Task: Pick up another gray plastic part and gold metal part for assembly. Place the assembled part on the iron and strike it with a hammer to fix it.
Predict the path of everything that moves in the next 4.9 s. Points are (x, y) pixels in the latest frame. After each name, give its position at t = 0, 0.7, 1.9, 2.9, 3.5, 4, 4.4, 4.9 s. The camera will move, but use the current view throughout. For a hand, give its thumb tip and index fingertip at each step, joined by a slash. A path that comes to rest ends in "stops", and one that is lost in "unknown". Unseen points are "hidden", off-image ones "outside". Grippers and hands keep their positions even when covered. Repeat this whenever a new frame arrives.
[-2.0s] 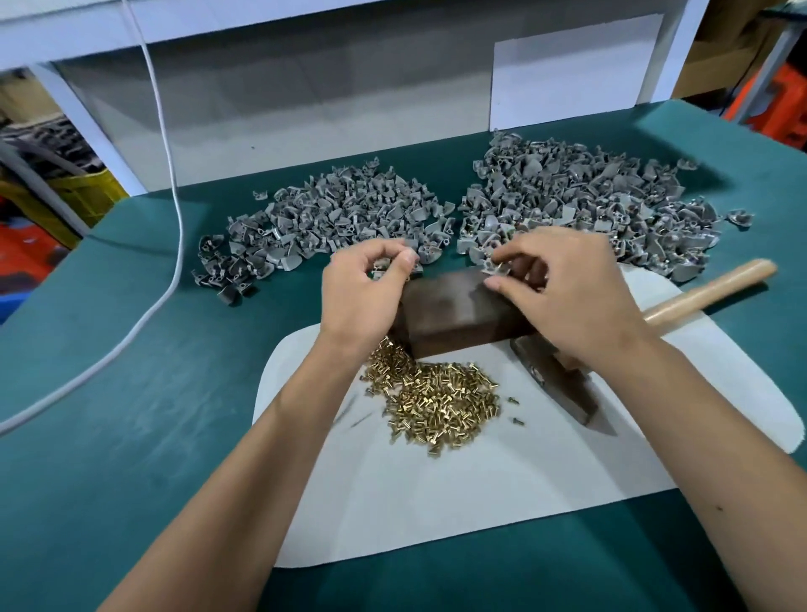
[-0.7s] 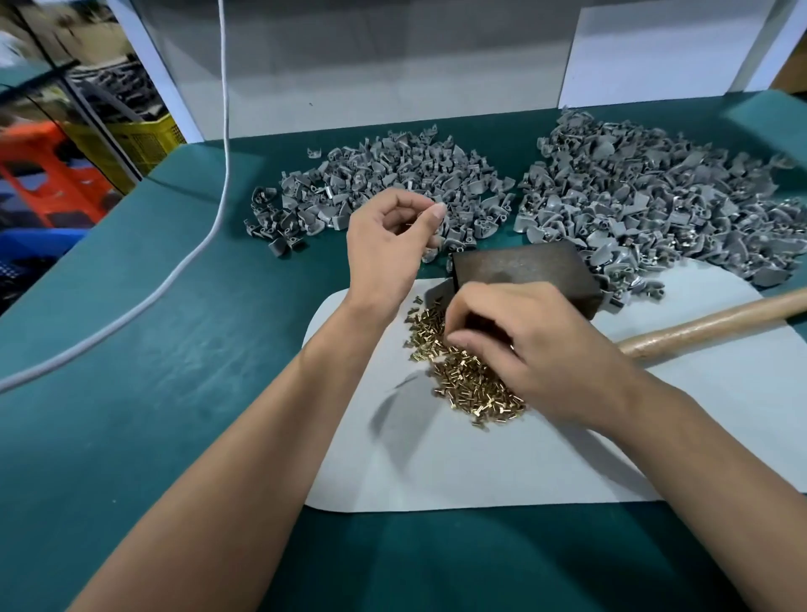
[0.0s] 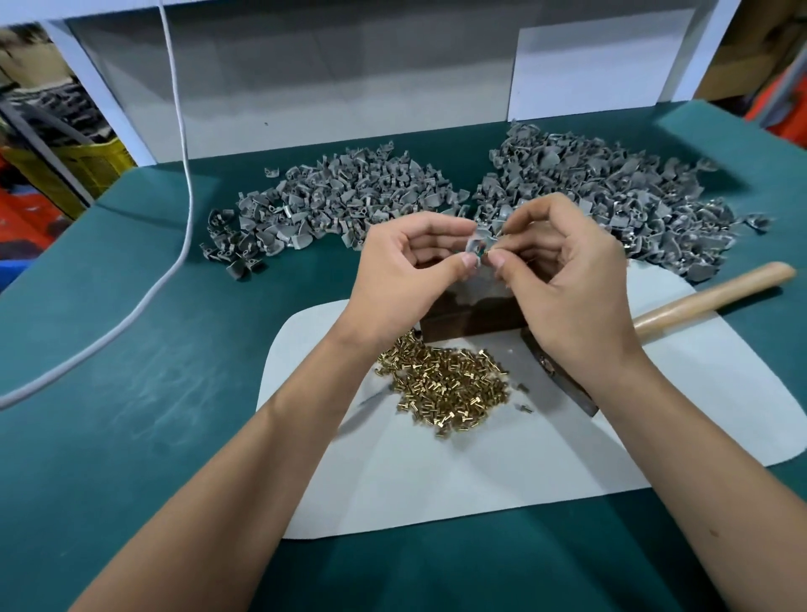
hammer with wooden handle: (662, 319) (662, 319) (662, 319) (662, 319) (664, 316) (626, 250) (600, 241) (620, 251)
small gray plastic part: (479, 245) (491, 255) (491, 243) (491, 250) (478, 276) stops
left hand: (468, 263)/(467, 234) (483, 270)/(488, 255) (483, 252)/(492, 244) (488, 277)/(488, 245) (471, 280)/(469, 268) (464, 288)/(459, 284) stops
right hand: (492, 254)/(506, 231) (513, 258)/(510, 258) (513, 244)/(509, 239) (513, 256)/(511, 257) (578, 341)/(574, 331) (569, 264)/(568, 281) (511, 210)/(521, 234) (516, 203)/(523, 224)

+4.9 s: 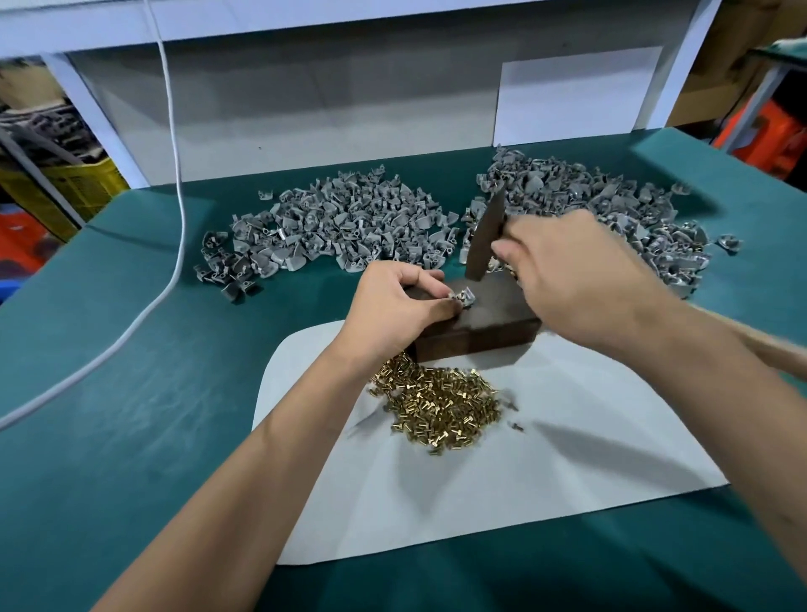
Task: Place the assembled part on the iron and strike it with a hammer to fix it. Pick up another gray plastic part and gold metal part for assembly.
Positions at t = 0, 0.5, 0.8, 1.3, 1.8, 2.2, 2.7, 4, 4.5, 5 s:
hammer with wooden handle: (599, 275) (601, 302) (602, 301) (601, 280) (657, 314) (645, 331) stops
small gray plastic part: (464, 298) (463, 301) (461, 299) (462, 297) (462, 297) (466, 297) (525, 265) hidden hidden hidden
small gray plastic part: hidden hidden hidden hidden hidden hidden hidden (371, 266) (451, 268) (471, 291)
left hand: (457, 312)/(451, 306) (456, 312)/(453, 305) (455, 312)/(452, 304) (454, 311)/(449, 304) (450, 300)/(454, 296) (452, 295)/(456, 297) (390, 284)/(402, 273) (390, 271)/(372, 248) (459, 293)/(447, 241) (465, 303)/(473, 271)
right hand: (500, 231)/(508, 250) (489, 258)/(502, 276) (490, 255)/(505, 275) (493, 225)/(504, 234) (562, 374)/(553, 353) (525, 303)/(540, 306) (510, 267)/(517, 249) (400, 360)/(410, 357) (480, 281)/(466, 266) (484, 291)/(506, 265)

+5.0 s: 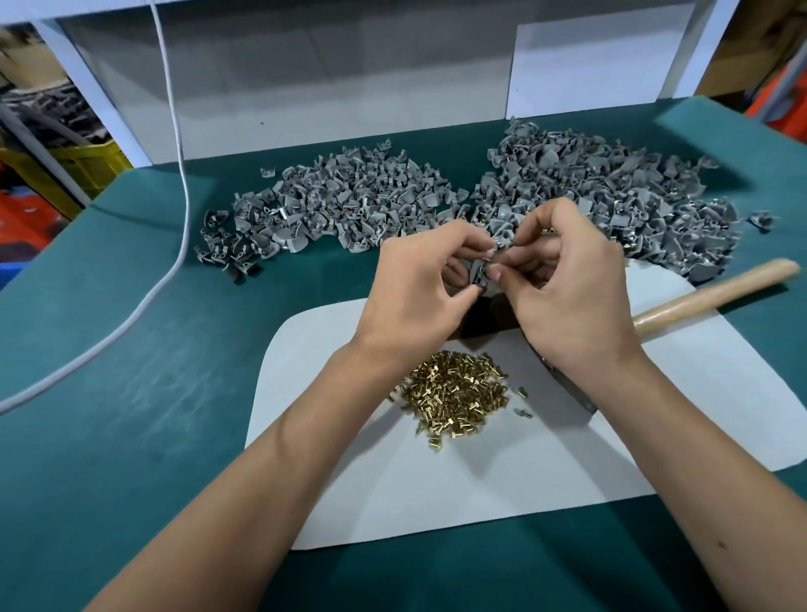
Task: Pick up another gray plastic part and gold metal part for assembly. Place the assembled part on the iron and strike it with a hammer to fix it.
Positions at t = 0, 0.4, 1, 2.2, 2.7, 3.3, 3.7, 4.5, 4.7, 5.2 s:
hammer with wooden handle: (668, 314) (668, 314) (668, 314) (668, 314) (668, 314) (665, 318) (665, 293) (625, 283) (633, 249) (634, 272)
small gray plastic part: (480, 270) (482, 281) (481, 269) (485, 254) (488, 262) (482, 279) (483, 279) (479, 280) (483, 278) (475, 283)
left hand: (474, 283)/(482, 249) (464, 286)/(487, 257) (481, 286)/(472, 245) (484, 277)/(488, 243) (487, 285)/(491, 252) (471, 280)/(474, 271) (473, 287)/(470, 283) stops
right hand: (494, 270)/(518, 242) (509, 274)/(506, 243) (501, 267)/(495, 246) (504, 255)/(500, 253) (506, 266)/(498, 262) (590, 353)/(582, 338) (590, 309)/(591, 309) (519, 232)/(530, 248) (534, 203)/(532, 212) (509, 234)/(516, 245)

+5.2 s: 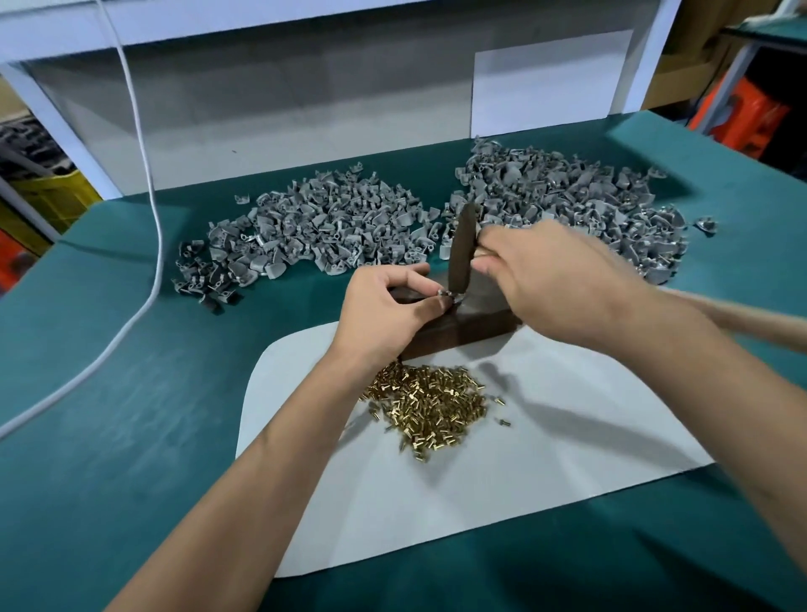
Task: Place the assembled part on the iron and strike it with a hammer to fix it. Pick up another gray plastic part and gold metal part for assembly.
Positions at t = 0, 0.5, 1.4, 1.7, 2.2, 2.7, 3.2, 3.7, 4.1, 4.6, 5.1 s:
hammer with wooden handle: (593, 280) (597, 286) (635, 319) stops
small gray plastic part: (450, 298) (456, 292) (454, 291) (476, 267) hidden hidden hidden hidden hidden hidden hidden
small gray plastic part: hidden hidden hidden hidden hidden hidden (378, 259) (440, 260) (458, 264) stops
left hand: (447, 304)/(446, 298) (449, 302)/(449, 295) (440, 284)/(446, 284) (404, 269)/(415, 269) (373, 302)/(386, 288) (363, 300)/(381, 288) (377, 261)/(375, 247) (429, 271)/(432, 255) (450, 280)/(450, 269) (457, 287)/(462, 274) (462, 292)/(459, 263)
right hand: (477, 252)/(484, 261) (484, 234)/(486, 245) (466, 302)/(461, 274) (470, 275)/(474, 262) (416, 350)/(413, 343) (369, 409)/(373, 407) (401, 350)/(412, 349) (452, 283)/(441, 269) (467, 271)/(477, 249) (478, 278)/(481, 260) (472, 273)/(476, 253)

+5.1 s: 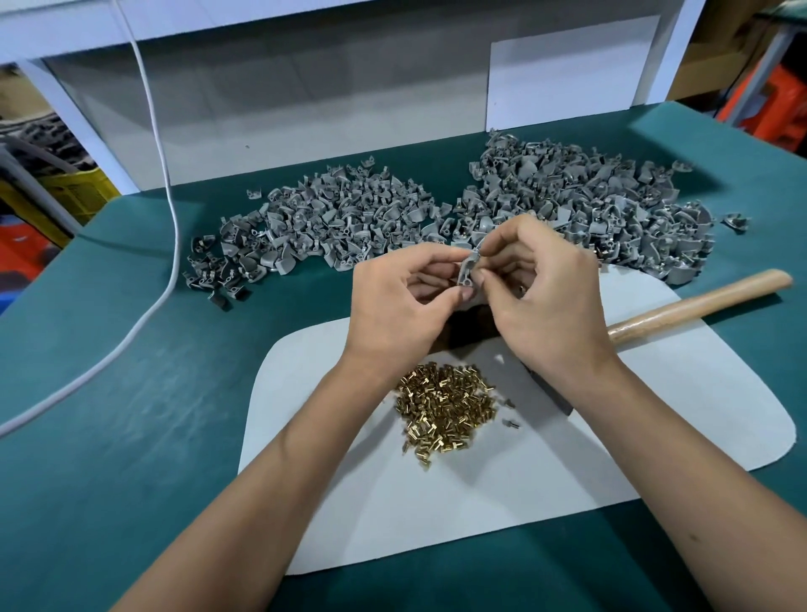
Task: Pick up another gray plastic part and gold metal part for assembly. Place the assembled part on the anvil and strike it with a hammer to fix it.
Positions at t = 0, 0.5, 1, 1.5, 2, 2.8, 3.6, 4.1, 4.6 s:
hammer with wooden handle: (656, 321) (656, 321) (656, 321) (656, 321) (654, 324) (600, 236) (598, 277) (601, 254) (625, 293)
small gray plastic part: (468, 269) (464, 270) (462, 268) (463, 276) (449, 292) (450, 292) (450, 295) (449, 290) (444, 288)
left hand: (470, 292)/(468, 261) (469, 294)/(465, 260) (463, 293)/(463, 262) (464, 298)/(462, 262) (439, 295)/(441, 288) (437, 300)/(434, 294) (439, 300)/(438, 295) (439, 300)/(438, 295) (433, 291)/(437, 293)
right hand: (481, 272)/(485, 251) (485, 265)/(478, 262) (480, 270)/(478, 270) (482, 278)/(478, 276) (569, 371)/(557, 348) (513, 197)/(511, 211) (481, 250)/(496, 263) (489, 212)/(505, 223) (525, 323)/(531, 321)

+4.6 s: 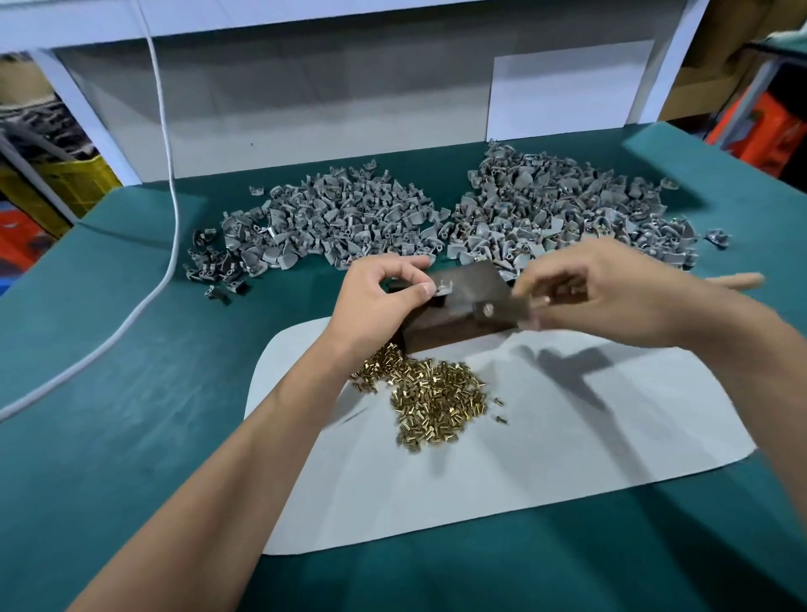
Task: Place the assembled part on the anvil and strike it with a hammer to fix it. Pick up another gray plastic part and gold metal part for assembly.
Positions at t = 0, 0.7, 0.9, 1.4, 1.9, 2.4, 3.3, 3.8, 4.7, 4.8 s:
hammer with wooden handle: (612, 298) (627, 324) stops
small gray plastic part: (443, 288) (454, 290) (470, 268) hidden hidden hidden hidden hidden hidden hidden
small gray plastic part: hidden hidden hidden hidden hidden hidden (384, 254) (431, 268) (454, 273) (454, 274)
left hand: (431, 291)/(435, 293) (438, 291)/(443, 294) (429, 271)/(431, 285) (381, 271)/(396, 252) (375, 286)/(381, 286) (390, 273)/(392, 273) (376, 244)/(375, 225) (424, 265)/(432, 249) (441, 277)/(445, 249) (443, 280)/(448, 255)
right hand: (518, 323)/(524, 321) (451, 301)/(446, 280) (460, 281)/(478, 282) (508, 255)/(543, 279) (361, 394)/(353, 379) (372, 392)/(380, 378) (403, 353)/(403, 355) (468, 272)/(459, 257) (461, 271)/(472, 254) (460, 274)/(469, 257)

